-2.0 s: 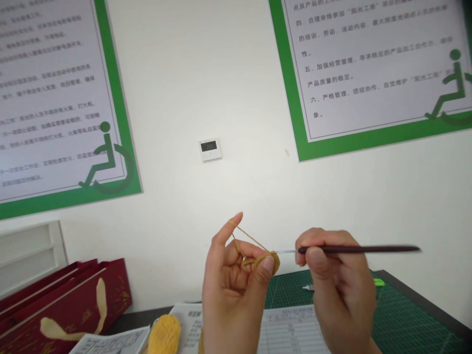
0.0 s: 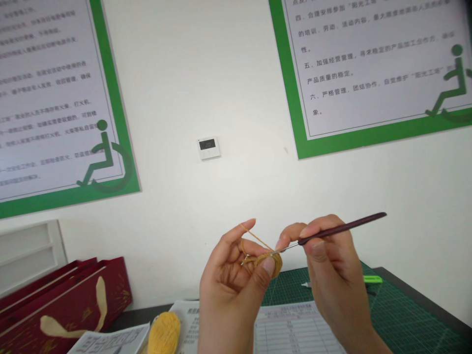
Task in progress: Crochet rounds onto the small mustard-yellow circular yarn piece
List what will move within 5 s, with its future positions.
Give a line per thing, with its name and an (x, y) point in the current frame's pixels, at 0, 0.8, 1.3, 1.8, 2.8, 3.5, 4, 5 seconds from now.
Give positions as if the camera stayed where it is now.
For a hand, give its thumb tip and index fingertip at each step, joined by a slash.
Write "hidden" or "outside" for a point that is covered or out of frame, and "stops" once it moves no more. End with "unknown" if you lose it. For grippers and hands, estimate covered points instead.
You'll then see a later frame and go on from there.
crochet hook with dark maroon handle: (330, 231) (350, 243) (355, 273) (341, 300) (335, 257) (321, 234) (344, 239) (327, 277)
small mustard-yellow crocheted circle: (272, 265) (271, 264) (275, 271) (271, 264) (276, 278) (275, 268) (273, 265) (277, 273)
left hand: (278, 255)/(254, 222) (277, 254)/(253, 223) (281, 259)/(258, 223) (271, 252)/(234, 213) (275, 262)/(257, 220) (277, 255)/(252, 219) stops
right hand: (314, 236)/(308, 239) (312, 246)/(308, 246) (297, 264)/(296, 260) (290, 270)/(286, 268) (315, 256)/(313, 253) (312, 237)/(305, 240) (314, 244)/(311, 244) (290, 266)/(296, 268)

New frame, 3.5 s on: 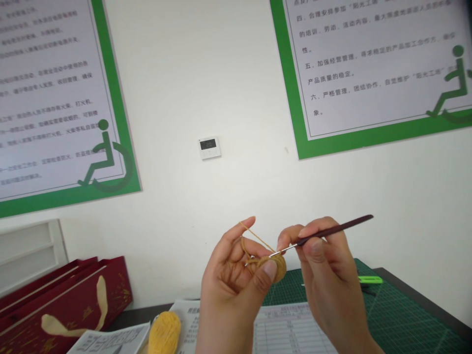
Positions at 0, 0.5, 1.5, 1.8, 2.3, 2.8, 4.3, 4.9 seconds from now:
crochet hook with dark maroon handle: (322, 234) (344, 240) (327, 277) (310, 298) (297, 242) (338, 263) (345, 240) (353, 245)
small mustard-yellow crocheted circle: (275, 268) (273, 265) (278, 273) (277, 264) (276, 270) (282, 278) (274, 267) (274, 268)
left hand: (278, 255)/(253, 219) (276, 253)/(252, 219) (281, 259)/(254, 219) (276, 255)/(241, 216) (276, 256)/(245, 215) (281, 267)/(262, 223) (276, 254)/(252, 221) (276, 255)/(254, 223)
right hand: (313, 237)/(306, 240) (314, 245)/(311, 244) (290, 266)/(296, 268) (286, 269)/(282, 278) (288, 233)/(292, 252) (312, 262)/(312, 259) (316, 244)/(314, 247) (316, 247)/(311, 248)

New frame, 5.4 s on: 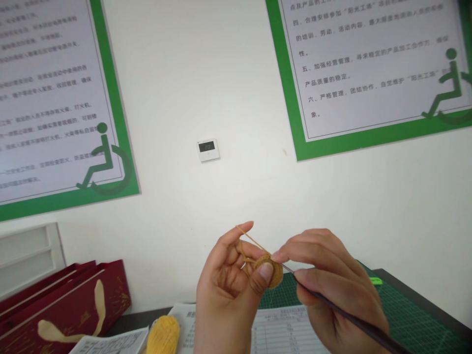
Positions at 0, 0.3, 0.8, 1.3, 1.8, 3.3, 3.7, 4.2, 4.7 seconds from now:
crochet hook with dark maroon handle: (341, 311) (338, 278) (351, 301) (289, 245) (339, 274) (360, 256) (346, 311) (289, 284) (297, 236)
small mustard-yellow crocheted circle: (271, 272) (272, 275) (270, 266) (269, 270) (279, 285) (272, 269) (273, 271) (277, 267) (272, 272)
left hand: (274, 261)/(250, 225) (277, 265)/(250, 224) (270, 254)/(237, 217) (269, 254)/(242, 219) (278, 269)/(265, 224) (274, 259)/(249, 226) (277, 260)/(251, 224) (275, 258)/(242, 219) (273, 257)/(240, 217)
right hand: (302, 281)/(295, 293) (290, 268)/(294, 269) (294, 272)/(290, 270) (280, 234)/(287, 254) (310, 271)/(310, 267) (311, 255)/(307, 253) (303, 285)/(294, 289) (285, 267)/(282, 278) (291, 226)/(293, 252)

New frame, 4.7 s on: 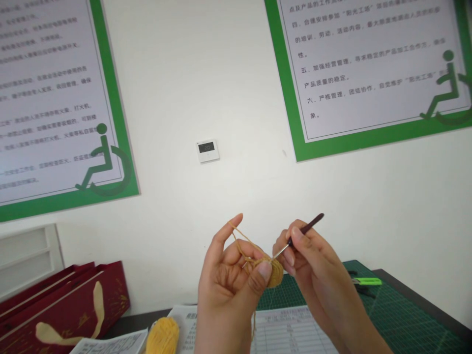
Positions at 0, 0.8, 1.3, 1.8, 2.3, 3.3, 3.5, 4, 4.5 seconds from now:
crochet hook with dark maroon handle: (296, 236) (312, 241) (313, 239) (369, 275) (291, 282) (319, 304) (333, 253) (314, 242) (332, 235)
small mustard-yellow crocheted circle: (272, 272) (272, 281) (272, 272) (272, 273) (272, 275) (275, 283) (270, 286) (274, 272) (273, 271)
left hand: (273, 257)/(239, 217) (268, 263)/(258, 223) (272, 255)/(249, 222) (271, 256)/(249, 224) (276, 263)/(250, 220) (278, 269)/(261, 224) (271, 271)/(261, 225) (277, 260)/(254, 224) (278, 260)/(256, 227)
right hand: (290, 227)/(292, 252) (312, 235)/(306, 252) (303, 240)/(296, 243) (308, 267)/(302, 263) (281, 275)/(280, 287) (287, 277)/(282, 284) (316, 254)/(311, 254) (299, 245)/(293, 247) (314, 241)/(308, 243)

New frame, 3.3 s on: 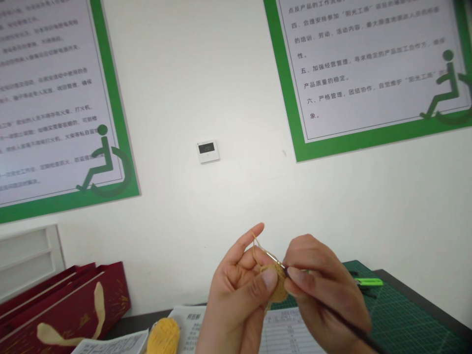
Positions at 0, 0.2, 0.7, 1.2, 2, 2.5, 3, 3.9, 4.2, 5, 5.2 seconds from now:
crochet hook with dark maroon handle: (322, 305) (335, 254) (317, 242) (335, 235) (368, 294) (306, 301) (296, 240) (324, 244) (311, 241) (366, 269) (344, 309)
small mustard-yellow crocheted circle: (277, 284) (273, 287) (276, 273) (275, 271) (279, 278) (275, 266) (275, 273) (278, 289) (277, 276) (271, 268) (271, 268)
left hand: (281, 270)/(263, 225) (274, 272)/(263, 226) (279, 261)/(256, 225) (280, 261)/(258, 227) (285, 268)/(262, 231) (281, 260)/(250, 223) (276, 259)/(253, 224) (275, 271)/(269, 231) (280, 263)/(260, 229) (279, 260)/(259, 233) (275, 260)/(258, 232)
right hand: (290, 277)/(285, 285) (318, 255)/(314, 255) (301, 246)/(295, 247) (317, 242)/(311, 244) (308, 280)/(305, 272) (286, 275)/(281, 280) (290, 228)/(291, 252) (322, 236)/(316, 255) (303, 241)/(292, 246) (306, 264)/(298, 262) (297, 279)/(290, 285)

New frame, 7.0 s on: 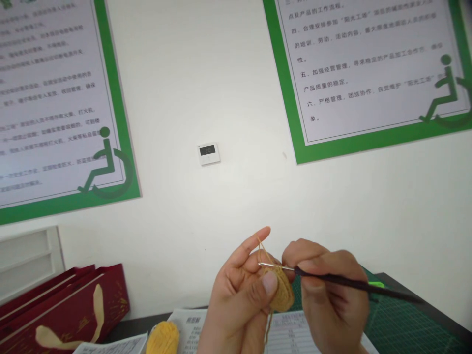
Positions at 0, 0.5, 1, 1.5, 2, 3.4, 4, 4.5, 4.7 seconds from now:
crochet hook with dark maroon handle: (339, 280) (308, 244) (329, 239) (368, 272) (335, 283) (283, 251) (347, 304) (299, 243) (310, 243)
small mustard-yellow crocheted circle: (280, 289) (279, 277) (278, 275) (274, 273) (276, 280) (276, 274) (285, 287) (276, 277) (277, 275)
left hand: (277, 274)/(267, 230) (279, 262)/(259, 229) (280, 263)/(257, 230) (276, 263)/(254, 230) (278, 267)/(251, 226) (277, 260)/(253, 225) (286, 273)/(267, 230) (277, 261)/(257, 230) (279, 262)/(256, 228)
right hand: (312, 276)/(309, 272) (302, 242)/(295, 248) (317, 243)/(310, 247) (311, 265)/(304, 263) (295, 275)/(296, 275) (285, 237)/(280, 253) (303, 286)/(305, 285) (297, 235)/(291, 254) (299, 243)/(292, 247)

